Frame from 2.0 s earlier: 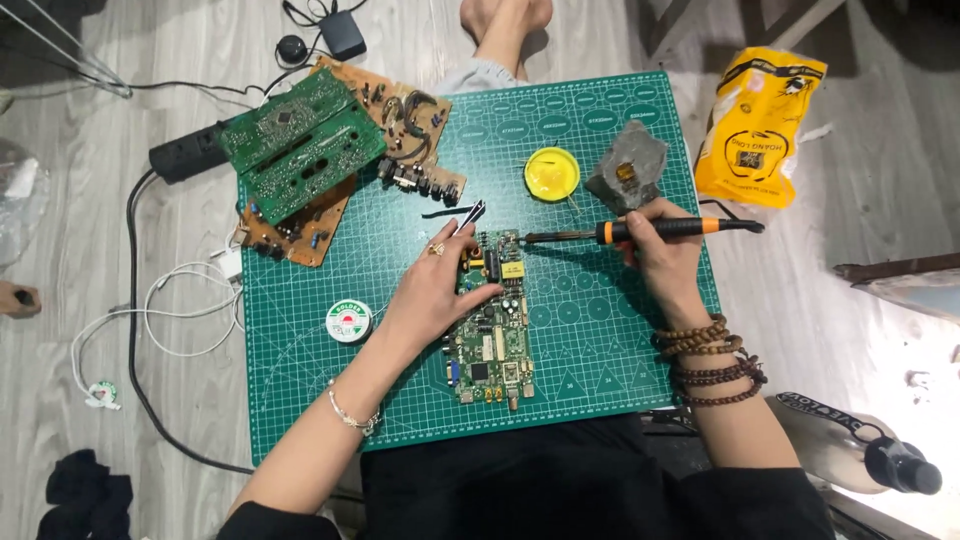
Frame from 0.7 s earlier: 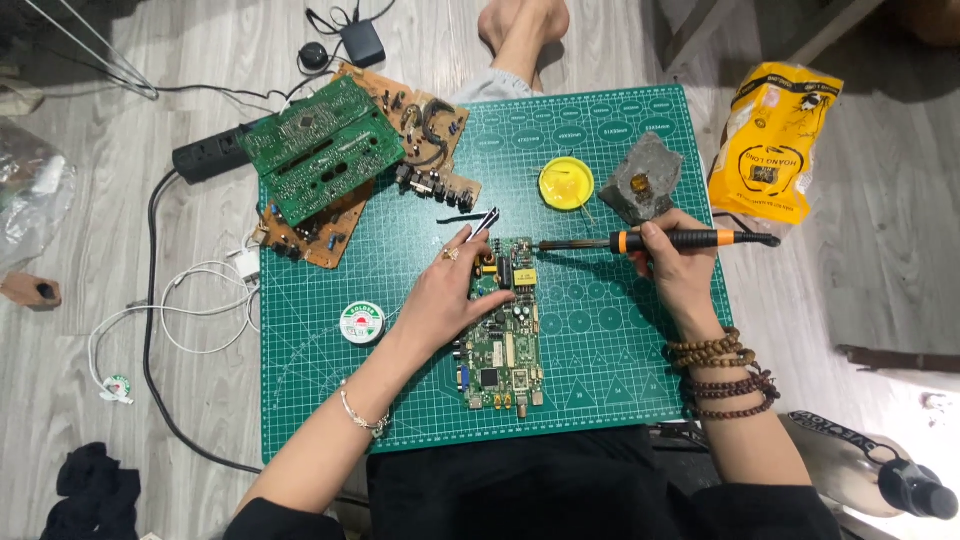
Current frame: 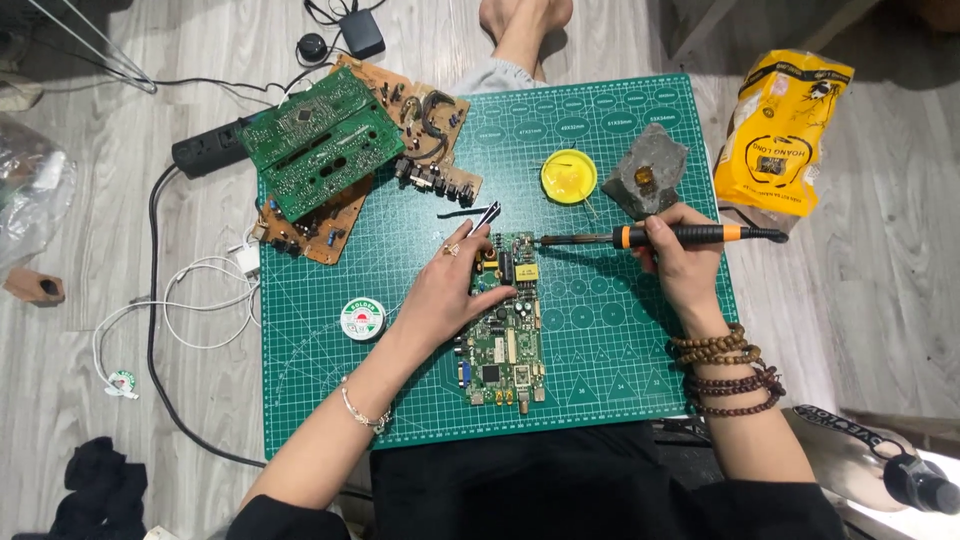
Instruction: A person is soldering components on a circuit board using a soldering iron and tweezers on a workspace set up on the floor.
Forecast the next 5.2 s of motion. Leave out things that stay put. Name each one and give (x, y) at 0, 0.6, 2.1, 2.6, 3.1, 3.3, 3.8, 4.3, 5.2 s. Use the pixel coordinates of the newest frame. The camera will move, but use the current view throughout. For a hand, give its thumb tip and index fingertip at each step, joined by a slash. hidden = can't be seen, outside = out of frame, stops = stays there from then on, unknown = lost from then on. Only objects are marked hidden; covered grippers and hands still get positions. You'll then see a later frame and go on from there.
left hand: (512, 292)/(487, 245) (511, 291)/(488, 244) (514, 291)/(493, 244) (514, 289)/(488, 252) (512, 289)/(486, 249) (512, 288)/(488, 250) (513, 290)/(489, 250) (499, 279)/(480, 242) (478, 271)/(484, 247)
right hand: (649, 217)/(644, 235) (663, 194)/(653, 223) (647, 202)/(634, 224) (646, 204)/(633, 224) (650, 203)/(638, 226) (651, 203)/(638, 226) (649, 204)/(637, 226) (654, 206)/(643, 230) (658, 205)/(647, 231)

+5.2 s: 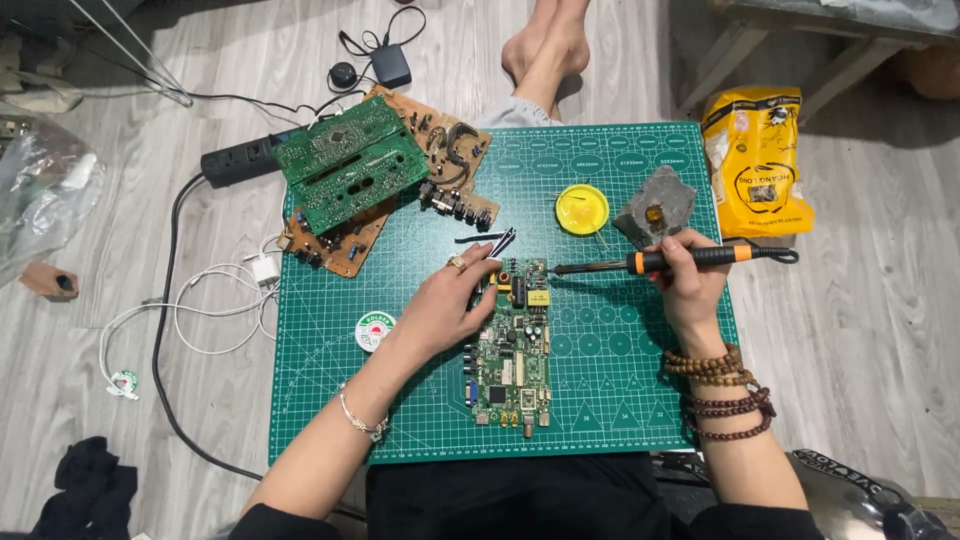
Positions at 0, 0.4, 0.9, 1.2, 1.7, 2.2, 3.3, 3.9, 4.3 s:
black and orange soldering iron: (650, 261) (647, 260) (648, 257) (648, 256) (645, 258) (643, 256) (644, 255) (695, 240) (739, 211)
green circuit board with yellow transformer: (509, 343) (510, 342) (510, 339) (510, 339) (511, 340) (510, 338) (510, 334) (507, 339) (505, 312)
left hand: (492, 291)/(498, 268) (499, 293)/(502, 268) (501, 291)/(503, 269) (502, 290)/(504, 267) (506, 290)/(501, 258) (504, 290)/(498, 255) (504, 288)/(499, 251) (506, 297)/(497, 249) (497, 284)/(483, 232)
right hand: (669, 235)/(658, 260) (668, 234)/(659, 259) (669, 232)/(659, 255) (667, 231)/(657, 255) (665, 234)/(654, 256) (663, 233)/(652, 256) (663, 231)/(653, 253) (723, 218)/(694, 229) (782, 205)/(746, 190)

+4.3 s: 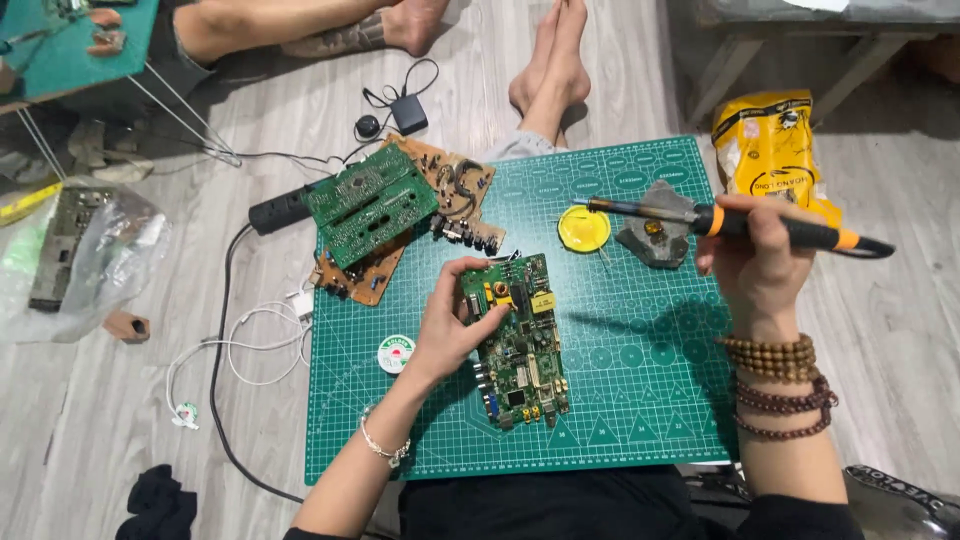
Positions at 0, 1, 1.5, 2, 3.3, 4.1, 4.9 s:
black and orange soldering iron: (723, 222) (813, 177) (774, 193) (782, 177) (746, 175) stops
green circuit board with yellow transformer: (513, 339) (461, 289) (469, 302) (482, 308) stops
left hand: (503, 313)/(486, 265) (454, 279)/(403, 195) (463, 290)/(418, 202) (473, 294)/(432, 204) (482, 285)/(439, 207) stops
right hand: (762, 213)/(728, 202) (889, 152)/(850, 161) (845, 163)/(797, 172) (844, 150)/(808, 155) (803, 154)/(766, 153) (803, 161)/(767, 157) (796, 160)/(765, 155)

